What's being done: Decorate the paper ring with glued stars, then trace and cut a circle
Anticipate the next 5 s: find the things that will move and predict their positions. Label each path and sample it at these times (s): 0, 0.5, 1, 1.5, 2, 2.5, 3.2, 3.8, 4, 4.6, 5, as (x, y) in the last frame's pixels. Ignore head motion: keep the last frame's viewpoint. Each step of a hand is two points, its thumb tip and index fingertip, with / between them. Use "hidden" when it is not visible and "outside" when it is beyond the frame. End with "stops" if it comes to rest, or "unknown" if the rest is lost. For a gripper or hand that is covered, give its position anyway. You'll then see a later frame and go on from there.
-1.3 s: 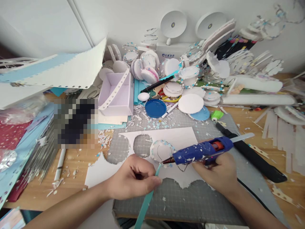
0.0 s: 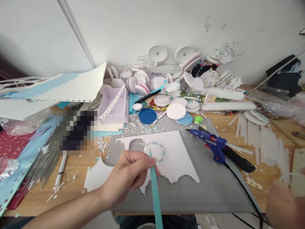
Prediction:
teal tweezers: (155, 189) (176, 195) (190, 135) (188, 139) (186, 142) (185, 142) (180, 141) (179, 141) (177, 142) (178, 143) (181, 143)
star-decorated ring: (155, 152) (155, 152) (156, 151) (154, 155) stops
left hand: (157, 157)/(161, 179) (171, 156)/(157, 183) (150, 138)/(149, 144) (149, 144)/(147, 153) (149, 145)/(146, 154) (149, 145)/(148, 153) (149, 145)/(148, 153) stops

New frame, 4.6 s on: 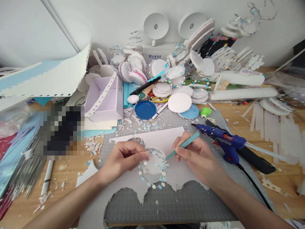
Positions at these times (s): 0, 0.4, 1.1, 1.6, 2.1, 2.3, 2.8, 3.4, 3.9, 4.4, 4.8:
teal tweezers: (183, 146) (187, 147) (187, 137) (194, 155) (231, 192) (190, 153) (185, 150) (177, 159) (177, 161) (176, 166) (185, 155)
star-decorated ring: (153, 168) (153, 166) (152, 155) (150, 157) (150, 158) (152, 161) (155, 166) stops
left hand: (149, 153)/(147, 161) (149, 151)/(147, 160) (144, 146)/(143, 153) (141, 147)/(138, 156) (139, 149)/(137, 157) (143, 150)/(136, 161) (141, 147)/(145, 148) (146, 158)/(147, 158) (146, 159)/(148, 160) (145, 160)/(146, 161) (137, 149)/(138, 151)
right hand: (177, 148)/(180, 150) (177, 149)/(181, 150) (184, 136)/(186, 135) (198, 156)/(196, 151) (237, 185)/(220, 168) (191, 157)/(193, 152) (180, 154)/(186, 150) (172, 165)/(176, 159) (171, 167)/(176, 163) (170, 173)/(175, 172) (183, 160)/(187, 155)

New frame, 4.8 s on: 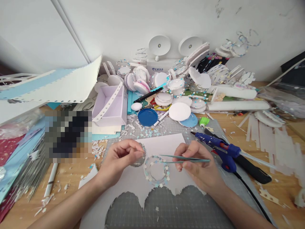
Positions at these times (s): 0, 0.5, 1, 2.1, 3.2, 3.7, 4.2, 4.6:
teal tweezers: (185, 160) (181, 177) (186, 191) (182, 140) (173, 143) (171, 144) (182, 143) (172, 144)
left hand: (142, 153)/(143, 155) (156, 180)/(150, 178) (164, 203)/(152, 196) (97, 152)/(107, 142) (133, 143)/(139, 145) (134, 144)/(140, 146) (135, 144)/(141, 146) (138, 144)/(143, 146)
right hand: (183, 165)/(187, 160) (178, 189)/(184, 181) (186, 209)/(196, 195) (173, 137)/(175, 140) (167, 140)/(169, 142) (167, 142)/(167, 146) (173, 139)/(175, 143) (167, 141)/(169, 146)

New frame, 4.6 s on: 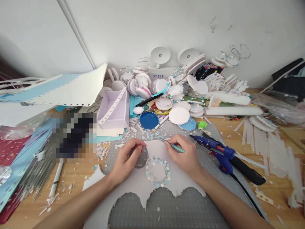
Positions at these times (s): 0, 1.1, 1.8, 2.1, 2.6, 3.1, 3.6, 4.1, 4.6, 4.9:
teal tweezers: (173, 146) (176, 145) (168, 151) (171, 150) (174, 151) (179, 147) (182, 146) (178, 148) (180, 146) (180, 146)
left hand: (141, 145)/(146, 147) (142, 147)/(148, 146) (150, 151)/(150, 155) (150, 151)/(150, 155) (151, 152)/(151, 156) (155, 146)/(158, 147) (150, 139)/(156, 138) (155, 145)/(156, 146) (152, 143)/(155, 144) (152, 144)/(153, 145)
right hand: (168, 143)/(170, 148) (174, 142)/(180, 146) (166, 149)/(173, 153) (168, 149)/(173, 153) (170, 148)/(176, 153) (176, 145)/(182, 150) (178, 144)/(184, 150) (174, 145)/(180, 150) (176, 144)/(183, 150) (177, 143)/(183, 149)

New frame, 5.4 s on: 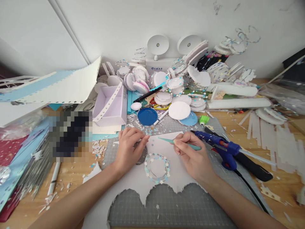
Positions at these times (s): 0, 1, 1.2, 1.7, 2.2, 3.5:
blue hot glue gun: (219, 143) (219, 143) (219, 143) (219, 143) hidden (187, 151)
teal tweezers: (179, 143) (175, 185) (161, 195) (136, 202) (130, 169) (136, 192)
left hand: (147, 136)/(147, 141) (157, 180)/(164, 191) (163, 191)/(161, 217) (133, 164)/(124, 183) (136, 147)/(127, 157) (144, 176)/(132, 179)
right hand: (176, 140)/(183, 147) (189, 205)/outside (173, 213)/outside (198, 203)/(193, 214) unknown

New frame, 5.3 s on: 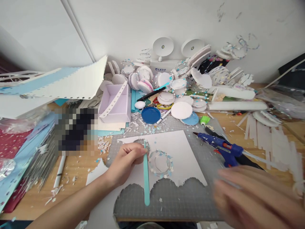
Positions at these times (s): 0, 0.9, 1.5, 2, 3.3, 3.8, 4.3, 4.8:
teal tweezers: (146, 173) (193, 143) (179, 154) (177, 155) (175, 154) (175, 154) (180, 151) (190, 138)
left hand: (146, 149)/(131, 160) (161, 174)/(161, 147) (163, 173)/(161, 151) stops
right hand: (205, 185)/(199, 186) (184, 141)/(193, 143) (173, 152)/(181, 154) (170, 153)/(178, 156) (170, 152)/(177, 154) (170, 152)/(177, 154) (176, 149)/(183, 150) (187, 135)/(192, 137)

